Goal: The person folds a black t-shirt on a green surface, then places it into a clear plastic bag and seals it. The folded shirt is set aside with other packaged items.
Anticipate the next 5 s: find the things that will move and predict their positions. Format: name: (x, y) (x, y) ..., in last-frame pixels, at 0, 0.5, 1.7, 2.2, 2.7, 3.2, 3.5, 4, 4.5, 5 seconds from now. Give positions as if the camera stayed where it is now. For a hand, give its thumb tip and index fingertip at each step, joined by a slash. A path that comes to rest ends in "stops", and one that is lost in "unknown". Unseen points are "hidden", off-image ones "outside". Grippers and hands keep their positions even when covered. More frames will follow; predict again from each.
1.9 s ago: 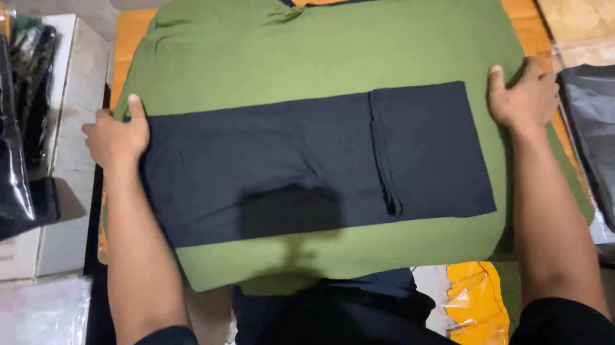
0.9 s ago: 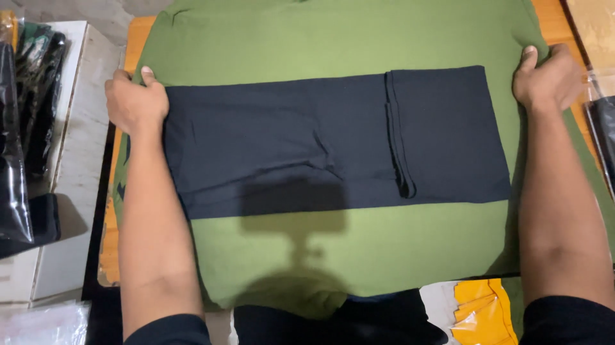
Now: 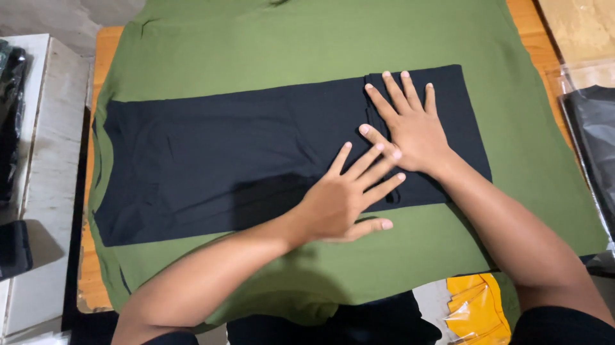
black t-shirt: (293, 155) (293, 155) (296, 156) (297, 153) (287, 152) (287, 152) (287, 152) (291, 151) (357, 145) (365, 142)
left hand: (391, 226)/(403, 176) (385, 228)/(403, 205) (411, 175)/(406, 182) (410, 181)/(408, 168) (408, 184)/(386, 126) (397, 194)/(405, 151) (383, 223)/(405, 188) (341, 170)/(342, 127) (352, 158)/(343, 111) (313, 150)/(273, 92)
right hand: (364, 129)/(368, 86) (377, 106)/(370, 77) (417, 141)/(417, 106) (390, 138)/(396, 96) (403, 130)/(405, 94) (397, 150)/(415, 96) (438, 112)/(475, 83) (463, 110)/(475, 113) (543, 95)/(553, 98) (524, 115)/(541, 107)

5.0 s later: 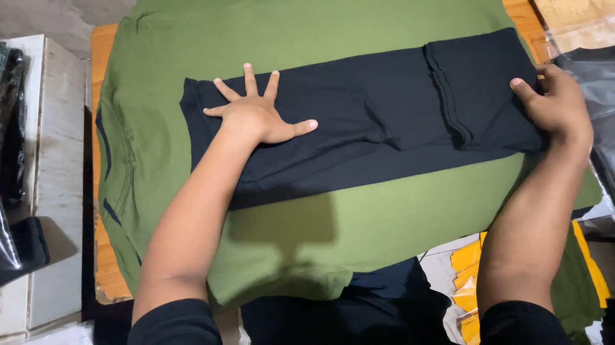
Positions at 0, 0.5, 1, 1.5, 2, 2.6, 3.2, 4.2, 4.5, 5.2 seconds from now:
left hand: (317, 125)/(274, 74) (266, 128)/(228, 106) (249, 152)/(232, 86) (250, 163)/(241, 128) (250, 175)/(251, 152) (317, 149)/(302, 100) (314, 158)/(283, 98) (215, 97)/(184, 77) (194, 83)/(163, 66) (260, 102)/(256, 90)
right hand: (515, 82)/(529, 73) (394, 118)/(399, 119) (391, 127)/(389, 115) (391, 125)/(391, 123) (392, 126)/(395, 128) (356, 173)/(347, 126) (458, 98)/(481, 63) (505, 55)/(512, 42) (511, 74)/(534, 70) (466, 69)/(456, 46)

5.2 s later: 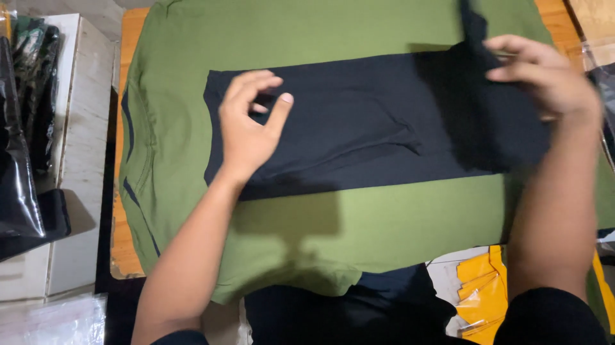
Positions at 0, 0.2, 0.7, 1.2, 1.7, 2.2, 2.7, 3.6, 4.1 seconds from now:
black t-shirt: (384, 120) (345, 123) (337, 126) (319, 124) (303, 125) (292, 125) (297, 126) stops
left hand: (285, 96)/(282, 84) (327, 117)/(335, 104) (377, 97)/(351, 93) (291, 109)/(278, 85) (223, 110)/(220, 86) (203, 121)/(201, 94) (266, 111)/(257, 83) (223, 202)/(230, 192) (216, 196)/(224, 209)
right hand: (495, 77)/(487, 53) (413, 91)/(408, 67) (390, 97)/(388, 82) (355, 130)/(358, 85) (288, 155)/(285, 92) (300, 151)/(301, 85) (305, 146)/(307, 78) (363, 189)/(362, 177) (393, 176)/(390, 185)

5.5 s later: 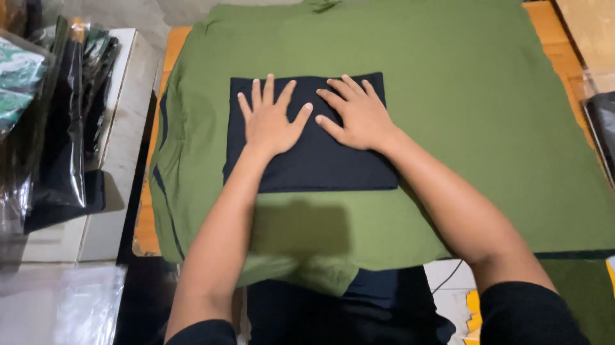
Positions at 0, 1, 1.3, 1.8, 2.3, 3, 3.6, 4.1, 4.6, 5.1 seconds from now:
black t-shirt: (309, 133) (309, 133) (309, 133) (310, 133) (309, 134) (345, 121) (348, 110) (352, 112) (350, 108) (361, 103)
left hand: (309, 105)/(293, 82) (304, 111)/(302, 81) (310, 120)/(305, 87) (312, 119)/(306, 87) (314, 122)/(309, 86) (371, 156)/(386, 121) (376, 199)/(428, 206) (302, 99)/(287, 75) (313, 111)/(313, 103) (314, 151)/(296, 137)
right hand: (318, 121)/(318, 91) (323, 163)/(317, 118) (339, 142)/(358, 92) (363, 123)/(374, 119) (371, 132)/(352, 125) (396, 54)/(369, 59) (343, 35)/(351, 18) (401, 52)/(421, 54) (401, 40)/(409, 40) (410, 36)/(429, 27)

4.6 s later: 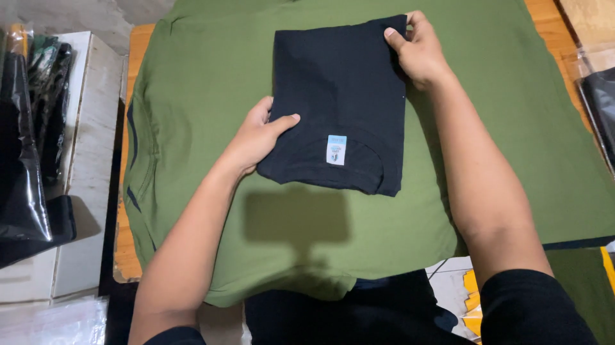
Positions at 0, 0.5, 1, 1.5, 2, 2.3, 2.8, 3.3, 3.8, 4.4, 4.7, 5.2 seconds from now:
black t-shirt: (336, 107) (348, 99) stops
left hand: (296, 116)/(296, 107) (301, 160)/(281, 144) (283, 112)/(269, 125) (287, 108)/(278, 124) (286, 114)/(281, 127) (284, 116)/(278, 133) (344, 82)/(342, 52) (311, 44)/(290, 24) (296, 121)/(291, 93) (267, 258)/(256, 226) outside/(172, 320) outside
right hand: (387, 28)/(395, 28) (396, 22)/(415, 11) (416, 36)/(423, 56) (408, 77)/(410, 84) (429, 83)/(424, 92) (457, 71)/(458, 50) (349, 86)/(355, 48) (355, 71)/(397, 37) (390, 127)/(408, 100) (383, 206)/(410, 161) (386, 200)/(406, 160) (386, 201)/(405, 159)

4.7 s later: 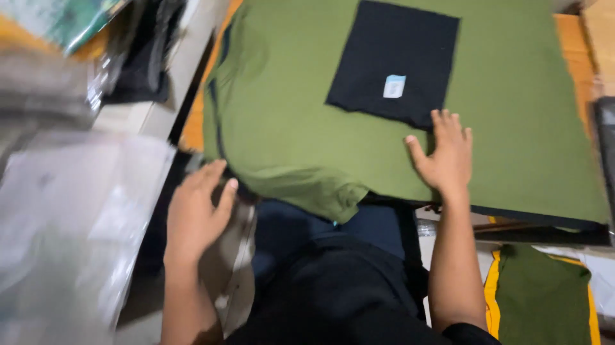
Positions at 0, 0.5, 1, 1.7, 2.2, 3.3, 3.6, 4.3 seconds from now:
clear plastic bag: hidden (48, 261) (51, 264) (53, 262) (160, 155) (434, 52) (409, 47) (431, 43)
left hand: (235, 184)/(225, 163) (138, 210)/(69, 201) (131, 227)/(112, 196) (137, 237)/(115, 219) (208, 155)/(216, 133) (406, 103)/(429, 104) (389, 109)/(421, 105) (417, 102)/(440, 100)
right hand: (408, 139)/(433, 111) (408, 139)/(432, 113) (409, 140)/(434, 113) (409, 141)/(434, 114) (409, 138)/(435, 113) (506, 108)/(511, 103) (469, 67)/(473, 72) (457, 72)/(490, 71)

